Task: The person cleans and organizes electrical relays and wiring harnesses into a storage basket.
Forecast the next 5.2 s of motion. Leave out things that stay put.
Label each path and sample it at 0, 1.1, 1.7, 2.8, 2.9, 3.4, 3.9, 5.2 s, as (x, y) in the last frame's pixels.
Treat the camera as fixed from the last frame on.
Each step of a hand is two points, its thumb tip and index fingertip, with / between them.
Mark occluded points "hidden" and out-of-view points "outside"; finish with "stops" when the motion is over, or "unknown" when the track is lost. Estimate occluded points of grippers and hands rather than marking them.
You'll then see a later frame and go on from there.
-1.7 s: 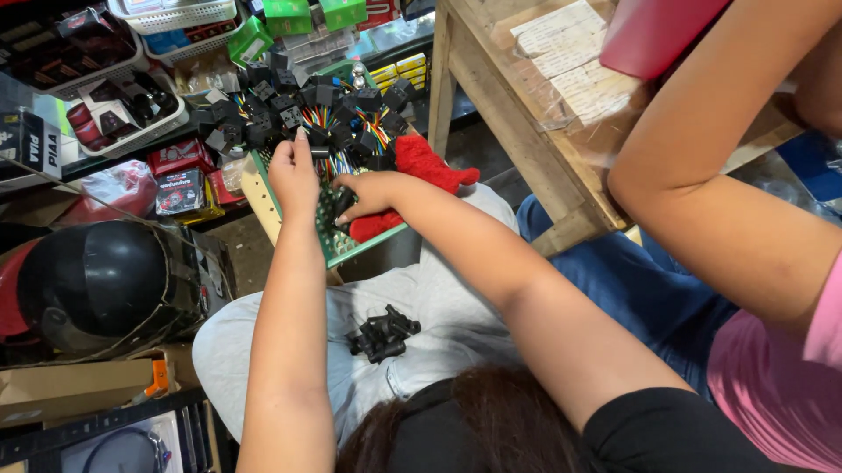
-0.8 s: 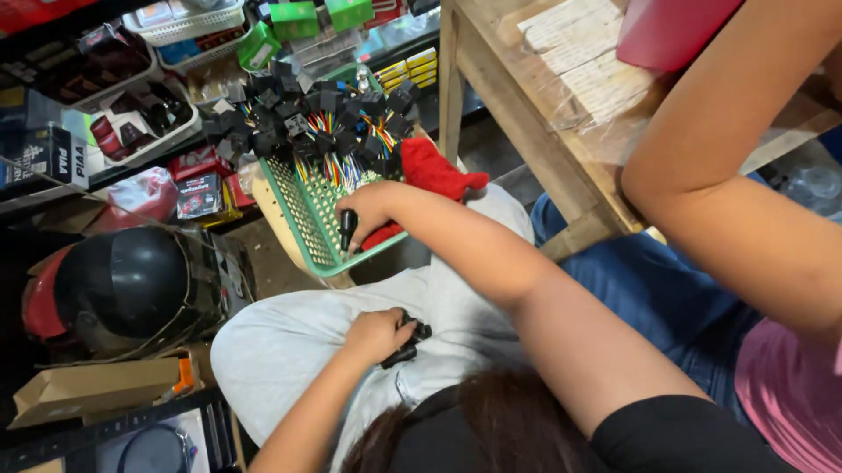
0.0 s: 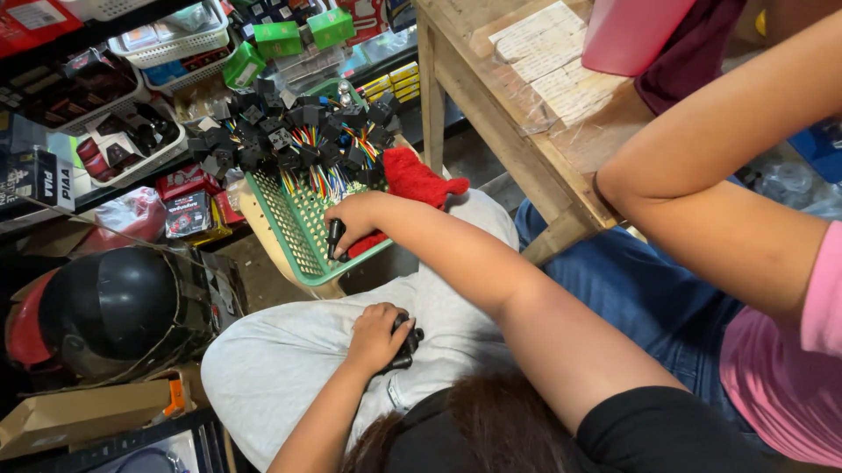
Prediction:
red cloth: (412, 184) (413, 182) (413, 181) (406, 180) (407, 178) (367, 209) (366, 208) (378, 206)
black elbow spark plug cap: (335, 234) (335, 232) (334, 231) (339, 214) (338, 208) (309, 177) hidden (293, 191)
left hand: (409, 323)/(402, 315) (412, 335)/(399, 304) (419, 340)/(410, 310) (331, 197)/(329, 191) (328, 191)/(326, 187) (300, 176)/(307, 189) (314, 193)/(314, 195) (304, 186)/(296, 183)
right hand: (341, 257)/(331, 230) (337, 253)/(331, 226) (337, 252)/(332, 225) (343, 235)/(333, 215) (337, 232)/(327, 214) (319, 178)/(306, 164) (318, 189)/(293, 168) (311, 179)/(308, 175)

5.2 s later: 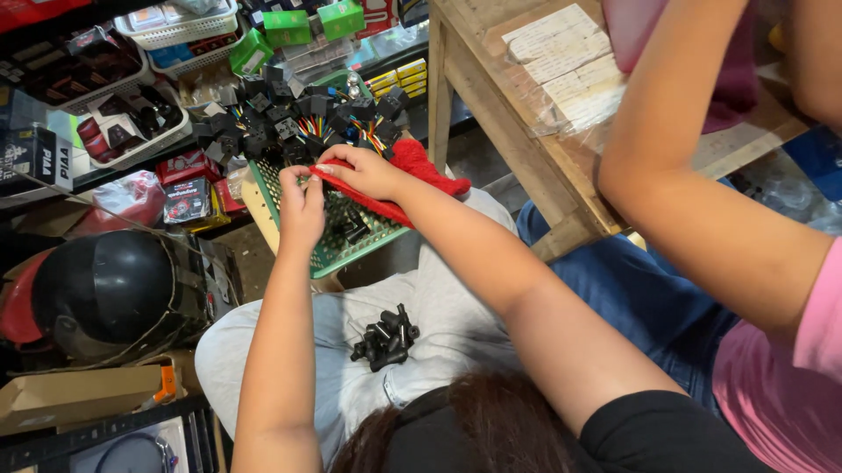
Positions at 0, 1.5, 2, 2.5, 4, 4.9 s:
left hand: (316, 177)/(308, 174) (317, 175)/(314, 164) (318, 174)/(312, 167) (305, 172)/(311, 168) (291, 171)/(311, 195) (298, 169)/(307, 196)
right hand: (324, 170)/(320, 166) (326, 162)/(322, 176) (328, 171)/(327, 186) (325, 174)/(324, 179) (324, 177)/(320, 189) (327, 156)/(334, 184)

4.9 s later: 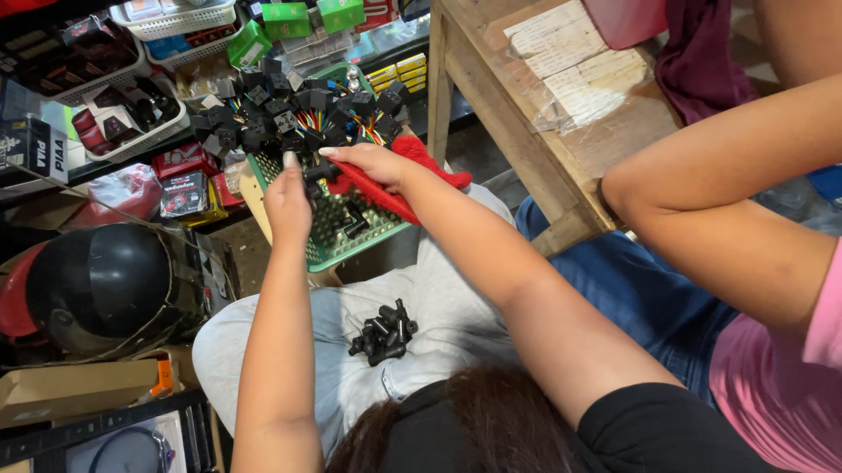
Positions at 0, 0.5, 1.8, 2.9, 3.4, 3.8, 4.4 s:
black elbow spark plug cap: (318, 173) (312, 138) (313, 179) (328, 164) (325, 165) (302, 161) (313, 152)
left hand: (296, 163)/(305, 190) (332, 175)/(333, 171) (293, 162)/(308, 172) (337, 174)/(327, 154) (336, 170)/(321, 165) (306, 156)/(295, 151) (317, 162)/(308, 155)
right hand: (327, 150)/(333, 178) (338, 140)/(328, 135) (320, 181)/(316, 185) (336, 133)/(325, 163) (336, 137)/(334, 169) (325, 145)/(309, 154) (329, 138)/(322, 151)

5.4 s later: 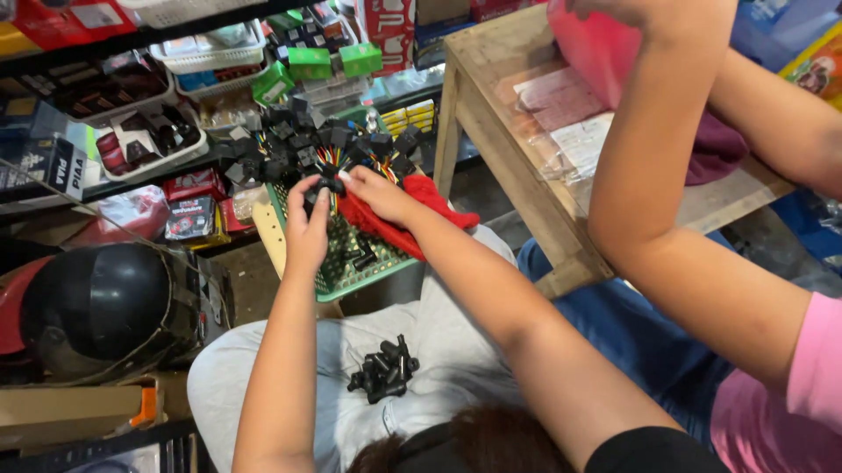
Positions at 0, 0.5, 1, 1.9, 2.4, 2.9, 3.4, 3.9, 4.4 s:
red cloth: (388, 226) (390, 229) (428, 216) (427, 226) (435, 217) (394, 210) (400, 220) (382, 210) (376, 207)
black elbow spark plug cap: (325, 181) (321, 188) (328, 201) (342, 226) (332, 198) (324, 175) (327, 184) (332, 188) (311, 183)
left hand: (323, 196)/(314, 182) (323, 200)/(323, 194) (318, 205)/(302, 190) (476, 469)/(501, 461) (345, 218)/(321, 212) (327, 182)/(333, 194) (335, 192)/(327, 179) (337, 193)/(322, 181) (323, 186)/(296, 176)
right hand: (346, 180)/(343, 187) (340, 189)/(330, 190) (346, 208)/(335, 209) (344, 223)/(357, 228) (361, 210)/(355, 202) (365, 170)/(356, 155) (342, 178)/(341, 189) (352, 163)/(338, 163) (347, 161)/(331, 165)

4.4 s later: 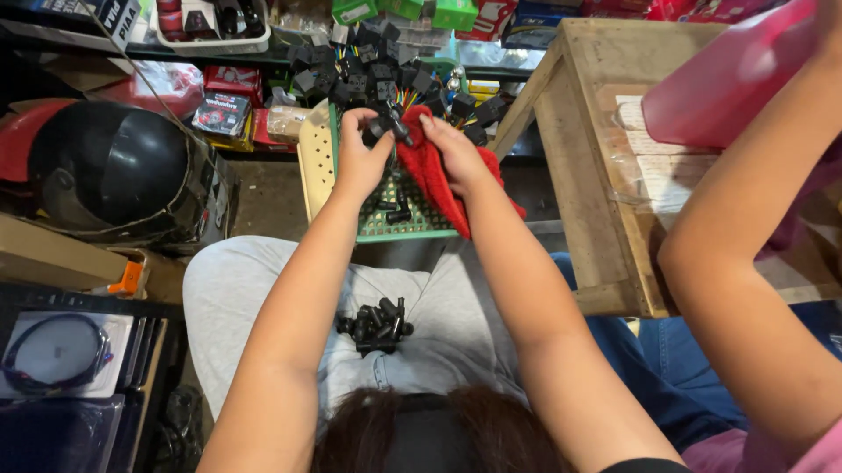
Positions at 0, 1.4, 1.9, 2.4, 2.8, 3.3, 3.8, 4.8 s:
red cloth: (434, 175) (435, 182) (439, 196) (440, 189) (442, 181) (437, 176) (432, 189) (438, 184)
black elbow spark plug cap: (384, 126) (384, 129) (392, 136) (401, 141) (406, 142) (395, 133) (385, 140) (389, 133)
left hand: (393, 134)/(372, 114) (390, 139)/(377, 116) (404, 147)/(395, 122) (409, 157)/(406, 128) (410, 157)/(412, 130) (397, 147)/(395, 118) (397, 149)/(399, 125) (403, 135)/(402, 128)
right hand: (428, 120)/(410, 118) (421, 123)/(411, 126) (403, 145)/(405, 144) (426, 120)/(417, 136) (455, 106)/(431, 113) (422, 129)/(424, 100) (405, 144)/(408, 144) (417, 127)/(404, 132)

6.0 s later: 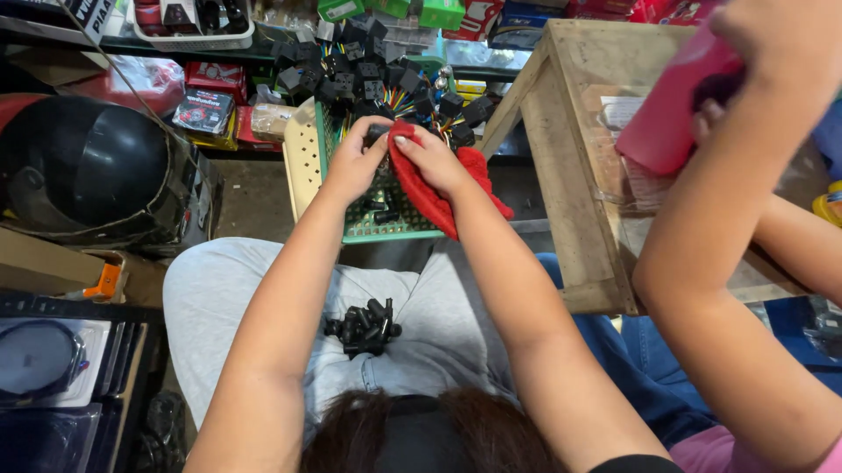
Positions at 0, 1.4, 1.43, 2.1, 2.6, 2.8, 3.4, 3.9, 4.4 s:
left hand: (390, 137)/(391, 127) (385, 129)/(385, 136) (385, 129)/(385, 136) (401, 144)/(393, 142) (379, 119)/(381, 151) (377, 118)/(382, 143) (405, 145)/(393, 158) stops
right hand: (401, 138)/(390, 132) (406, 127)/(389, 128) (407, 127)/(391, 128) (416, 124)/(404, 135) (412, 120)/(396, 118) (406, 121)/(389, 123) (404, 121)/(388, 140) (407, 119)/(393, 142) (414, 118)/(395, 133)

